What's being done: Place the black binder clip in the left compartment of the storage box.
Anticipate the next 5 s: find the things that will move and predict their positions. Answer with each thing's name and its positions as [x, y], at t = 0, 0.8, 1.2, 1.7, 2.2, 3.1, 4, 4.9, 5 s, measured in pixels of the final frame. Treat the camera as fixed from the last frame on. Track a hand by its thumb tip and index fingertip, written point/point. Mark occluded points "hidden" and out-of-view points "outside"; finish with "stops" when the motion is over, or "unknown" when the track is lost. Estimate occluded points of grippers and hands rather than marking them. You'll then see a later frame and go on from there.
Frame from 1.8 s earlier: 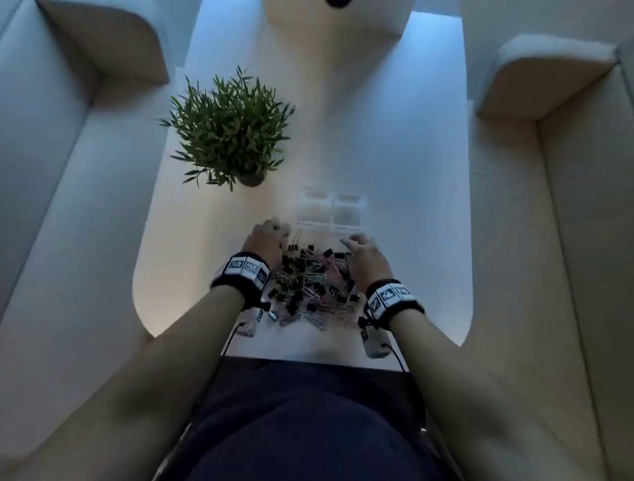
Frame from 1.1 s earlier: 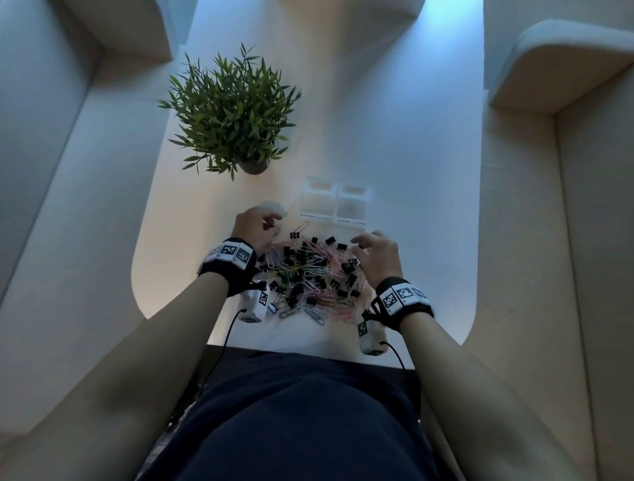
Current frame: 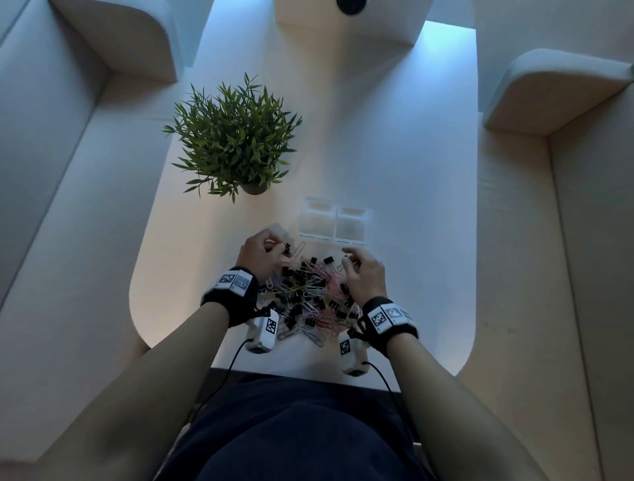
black binder clip: [269, 245] [324, 231] [324, 231] [324, 231] [324, 231] [324, 231] [324, 231] hidden hidden
black binder clip: hidden hidden hidden hidden hidden [352, 285] [353, 257] hidden hidden
left hand: [282, 246]/[284, 246] [319, 211]/[325, 215] [310, 229]/[317, 227] [307, 284]/[308, 275] [277, 247]/[284, 248] [286, 273]/[281, 273] [286, 261]/[290, 263] [309, 246]/[318, 237] [301, 262]/[307, 251]
right hand: [345, 259]/[341, 255] [352, 219]/[342, 209] [341, 265]/[326, 250] [340, 267]/[338, 263] [360, 290]/[361, 281] [358, 298]/[353, 294] [354, 260]/[350, 256] [349, 280]/[344, 274] [347, 280]/[346, 282]

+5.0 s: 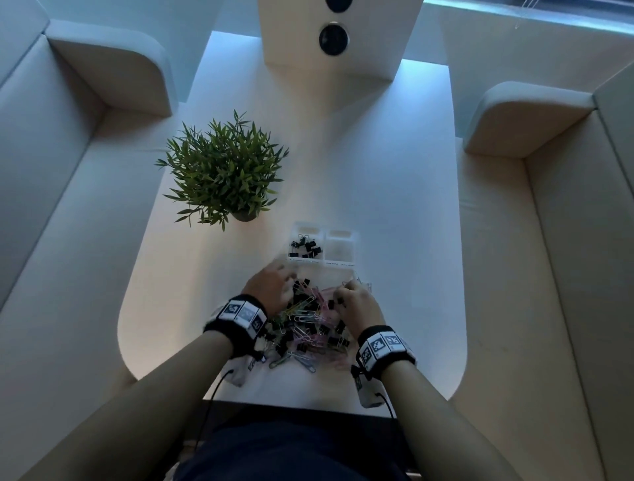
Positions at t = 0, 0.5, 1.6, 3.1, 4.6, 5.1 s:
black binder clip: hidden [355, 289] [324, 249] hidden hidden hidden
left hand: [291, 286]/[297, 275] [293, 282]/[297, 278] [278, 300]/[277, 293] [288, 300]/[288, 297] [287, 292]/[292, 282] [311, 237]/[307, 243]
right hand: [338, 302]/[337, 305] [350, 295]/[351, 287] [318, 254]/[319, 244] [362, 308]/[362, 304] [353, 276]/[356, 267] [335, 250]/[334, 234]

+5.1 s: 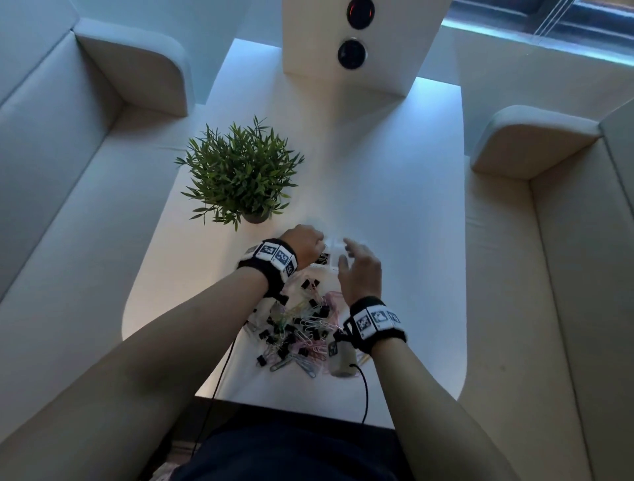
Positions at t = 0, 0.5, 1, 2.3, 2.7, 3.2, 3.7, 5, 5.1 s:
black binder clip: hidden hidden hidden [251, 308] [253, 307] [246, 293] hidden hidden hidden
left hand: [319, 242]/[315, 248] [300, 284]/[304, 274] [302, 294]/[307, 288] [242, 287]/[246, 291] [249, 312]/[252, 305] [250, 296]/[249, 297] [315, 268]/[313, 276] [298, 265]/[304, 260] [300, 265]/[305, 261]
right hand: [342, 257]/[342, 241] [322, 296]/[313, 290] [336, 297]/[335, 293] [342, 313]/[339, 300] [324, 272]/[325, 261] [341, 263]/[342, 242] [335, 301]/[337, 283] [329, 248]/[331, 240] [331, 249]/[332, 244]

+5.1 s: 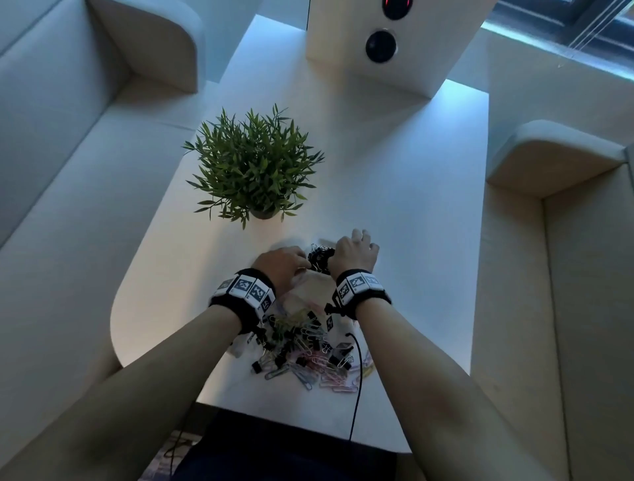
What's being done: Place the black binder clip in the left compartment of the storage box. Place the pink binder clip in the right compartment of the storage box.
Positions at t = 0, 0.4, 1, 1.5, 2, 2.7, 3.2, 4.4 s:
pile of colored paper clips and binder clips: [305, 349] [305, 349] [305, 349] [287, 348] [301, 347] stops
left hand: [307, 271]/[312, 267] [309, 270]/[306, 269] [252, 297]/[264, 279] [261, 334]/[277, 317] [271, 319]/[280, 291] [249, 305]/[254, 306] [275, 317]/[275, 307] [289, 291]/[299, 301]
right hand: [340, 256]/[342, 250] [354, 252]/[352, 256] [376, 306]/[378, 299] [318, 328]/[300, 312] [330, 318]/[330, 302] [314, 326]/[312, 324] [323, 330]/[319, 322] [339, 320]/[338, 311]

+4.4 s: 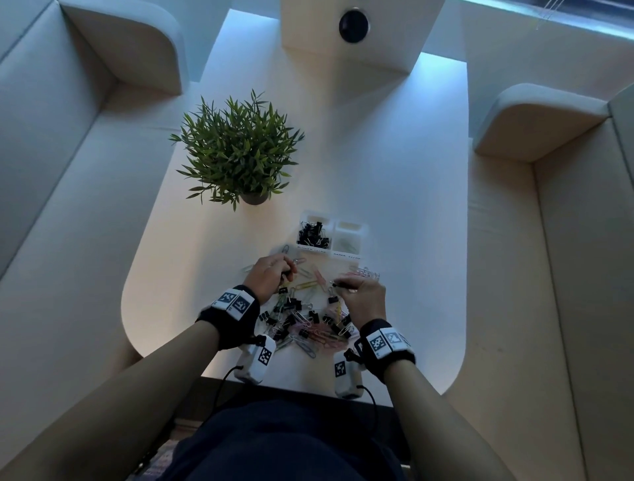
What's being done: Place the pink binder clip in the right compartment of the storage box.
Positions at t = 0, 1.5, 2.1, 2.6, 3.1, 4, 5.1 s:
pile of colored paper clips and binder clips: [309, 313] [313, 300] [307, 303] stops
black binder clip: hidden hidden hidden hidden [225, 298] [262, 300] hidden
left hand: [284, 266]/[294, 274] [283, 324]/[289, 305] [275, 328]/[277, 309] [236, 315]/[237, 296] [232, 303]/[231, 294] [267, 309]/[263, 302] [324, 233]/[316, 226]
right hand: [335, 289]/[333, 281] [323, 337]/[325, 311] [323, 349]/[318, 324] [318, 331]/[318, 332] [291, 320]/[275, 314] [288, 316]/[288, 315] [319, 276]/[316, 268]

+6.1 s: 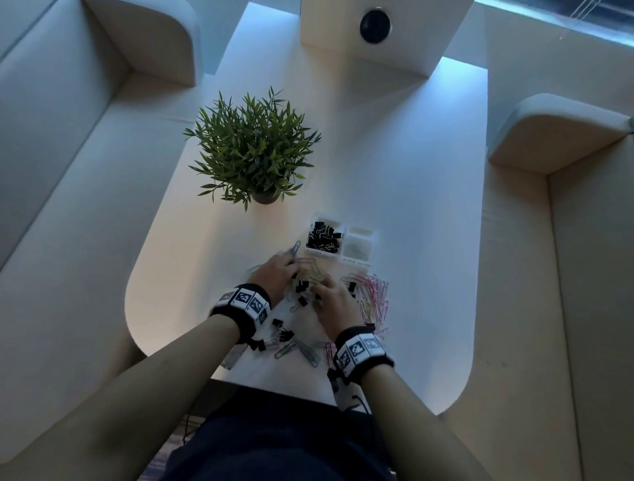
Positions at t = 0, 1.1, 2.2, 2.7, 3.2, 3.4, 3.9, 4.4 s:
left hand: [289, 281]/[297, 274] [274, 299]/[275, 299] [322, 231]/[332, 219] [305, 275]/[306, 265] [302, 287]/[299, 289] [297, 286]/[303, 280] [308, 287]/[308, 276] [298, 293]/[301, 289]
right hand: [313, 298]/[309, 297] [305, 321]/[302, 317] [335, 237]/[336, 237] [345, 271]/[344, 263] [351, 286]/[348, 285] [352, 291]/[348, 287] [361, 305]/[360, 303] [361, 304]/[356, 305]

